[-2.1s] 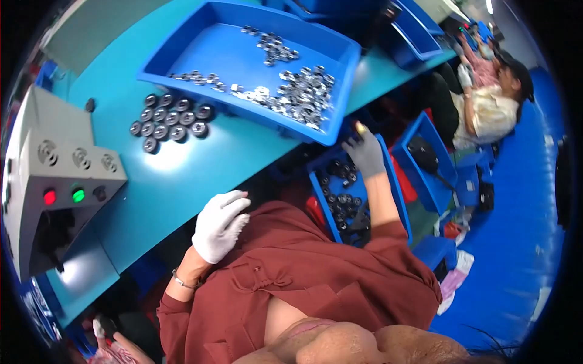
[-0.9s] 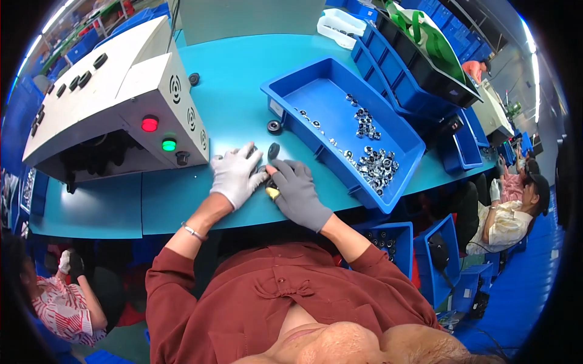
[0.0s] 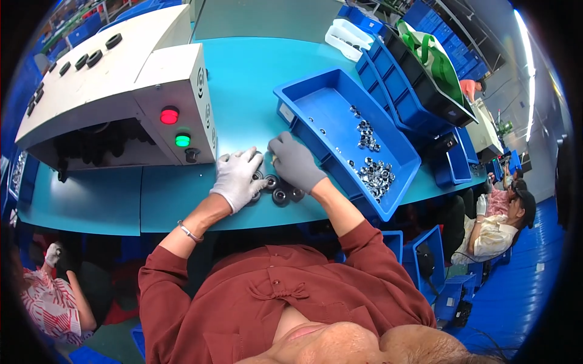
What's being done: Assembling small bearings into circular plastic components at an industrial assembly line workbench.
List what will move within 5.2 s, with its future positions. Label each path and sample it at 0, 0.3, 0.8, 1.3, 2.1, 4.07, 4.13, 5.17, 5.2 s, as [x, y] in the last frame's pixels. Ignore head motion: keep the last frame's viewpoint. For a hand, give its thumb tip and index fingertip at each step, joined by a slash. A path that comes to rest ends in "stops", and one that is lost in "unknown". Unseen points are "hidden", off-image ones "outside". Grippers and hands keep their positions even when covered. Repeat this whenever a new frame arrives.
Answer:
black wheel with chrome hub: hidden [289, 161] [294, 185] [298, 210] [305, 211] [308, 195] [311, 197] [309, 211] [311, 213]
black wheel with chrome hub: hidden hidden hidden hidden hidden [296, 201] [299, 204] [296, 217] [299, 218]
left hand: [265, 182]/[261, 157] [270, 175]/[269, 152] [285, 190]/[285, 179] [298, 199]/[299, 197] [298, 208]/[303, 204] [311, 208]/[312, 180] [314, 210]/[315, 185] [318, 223]/[314, 205] [319, 224]/[315, 206]
right hand: [278, 158]/[275, 147] [287, 165]/[283, 152] [302, 195]/[296, 172] [301, 212]/[299, 191] [305, 219]/[303, 195] [313, 197]/[301, 184] [320, 199]/[305, 187] [320, 230]/[325, 203] [319, 232]/[326, 204]

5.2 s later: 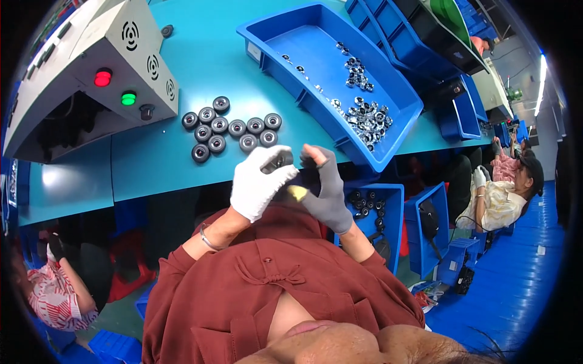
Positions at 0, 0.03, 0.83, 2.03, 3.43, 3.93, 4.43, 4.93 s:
black wheel with chrome hub: [283, 160] [286, 162] [302, 185] [301, 180] [312, 210] [311, 206] [339, 203] hidden
black wheel with chrome hub: [269, 167] [272, 169] [287, 187] [284, 188] [292, 224] [293, 216] [324, 210] hidden
left hand: [295, 175]/[290, 153] [296, 175]/[291, 154] [305, 192]/[300, 185] [304, 192]/[301, 185] [305, 205]/[303, 217] [304, 193]/[305, 209] [336, 193]/[334, 200] [337, 214]/[342, 211]
right hand: [298, 182]/[301, 150] [297, 185]/[302, 151] [291, 199]/[301, 173] [315, 182]/[308, 178] [322, 202]/[316, 211] [320, 202]/[313, 210] [346, 197]/[339, 199] [361, 194]/[355, 187]

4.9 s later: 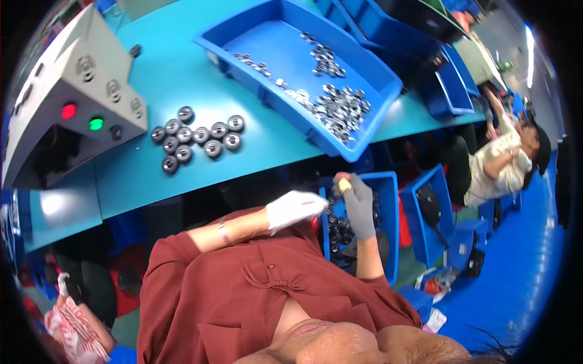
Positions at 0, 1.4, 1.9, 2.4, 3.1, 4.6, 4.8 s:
black wheel with chrome hub: hidden [219, 140] [253, 162] [255, 184] [275, 129] [269, 188] [265, 187]
black wheel with chrome hub: [236, 123] [236, 123] [236, 123] [236, 123] [264, 127] hidden hidden
left hand: [320, 210]/[326, 206] [226, 161]/[207, 121] [262, 170]/[252, 152] [263, 191]/[257, 176] [235, 188]/[231, 177] [275, 199]/[266, 185] [275, 199]/[268, 179]
right hand: [346, 186]/[338, 179] [229, 137]/[215, 137] [267, 162]/[255, 156] [263, 179]/[260, 187] [265, 135]/[262, 116] [284, 181]/[262, 179] [284, 181]/[261, 176]

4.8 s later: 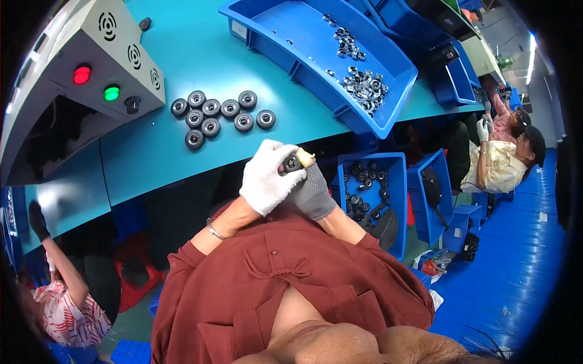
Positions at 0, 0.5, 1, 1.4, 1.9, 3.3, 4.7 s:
bunch of black wheels: [217, 114] [217, 114] [217, 114] [217, 114] [217, 114] [217, 114] [248, 101]
black wheel with chrome hub: [291, 163] [290, 167] [297, 172] [304, 174] [304, 180] hidden hidden
black wheel with chrome hub: hidden [308, 175] [295, 187] [284, 196] [286, 200] hidden hidden
left hand: [302, 175]/[296, 155] [303, 176]/[293, 160] [314, 184]/[294, 168] [295, 172]/[302, 170] [299, 177]/[298, 186] [324, 189]/[339, 155] [231, 107]/[232, 85]
right hand: [311, 157]/[287, 152] [292, 181]/[300, 156] [295, 182]/[296, 160] [299, 186]/[302, 158] [297, 190]/[298, 168] [385, 152]/[386, 144] [279, 77]/[267, 77]

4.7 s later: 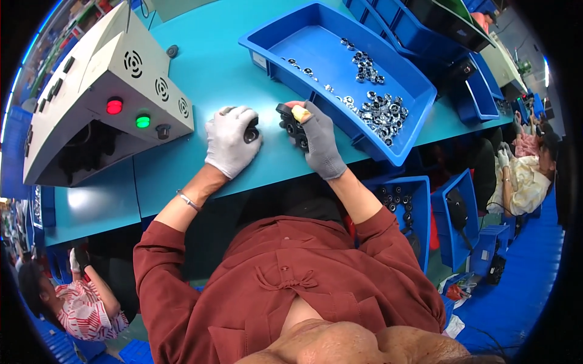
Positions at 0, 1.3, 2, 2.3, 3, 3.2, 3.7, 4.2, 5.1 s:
bunch of black wheels: [271, 130] [252, 166] hidden hidden hidden hidden hidden hidden hidden
black rubber tire ring: hidden hidden hidden hidden hidden hidden [151, 167] [239, 153] [267, 138]
left hand: [256, 136]/[255, 115] [264, 167]/[250, 144] [423, 205]/[435, 182] [329, 217]/[338, 204] [126, 124]/[127, 112] [124, 123]/[124, 113] [153, 178]/[147, 150] [232, 161]/[241, 133] [280, 148]/[263, 125]
right hand: [297, 109]/[287, 108] [276, 163]/[267, 146] [421, 163]/[415, 157] [412, 156]/[406, 148] [344, 159]/[333, 152] [351, 86]/[343, 83] [348, 90]/[343, 84] [349, 98]/[342, 96] [347, 103]/[342, 99]

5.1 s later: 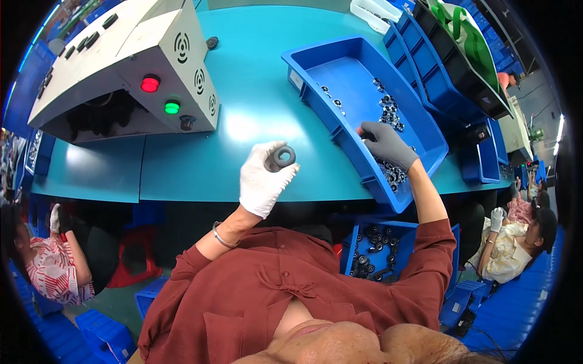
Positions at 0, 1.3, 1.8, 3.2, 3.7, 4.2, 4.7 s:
black rubber tire ring: [284, 157] [295, 172] [294, 170] [291, 176] [281, 174] [280, 164] [280, 174]
small chrome hub: hidden hidden [295, 164] [291, 185] [283, 177] [282, 167] [282, 179]
left hand: [295, 169]/[284, 143] [284, 170]/[293, 162] [283, 169]/[294, 169] [296, 186]/[291, 170] [288, 174]/[281, 168] [282, 166]/[283, 156] [284, 178]/[281, 174]
right hand: [365, 141]/[361, 136] [303, 181]/[301, 168] [306, 175]/[308, 166] [296, 191]/[298, 174] [285, 185]/[292, 171] [295, 177]/[294, 160] [297, 180]/[289, 169]

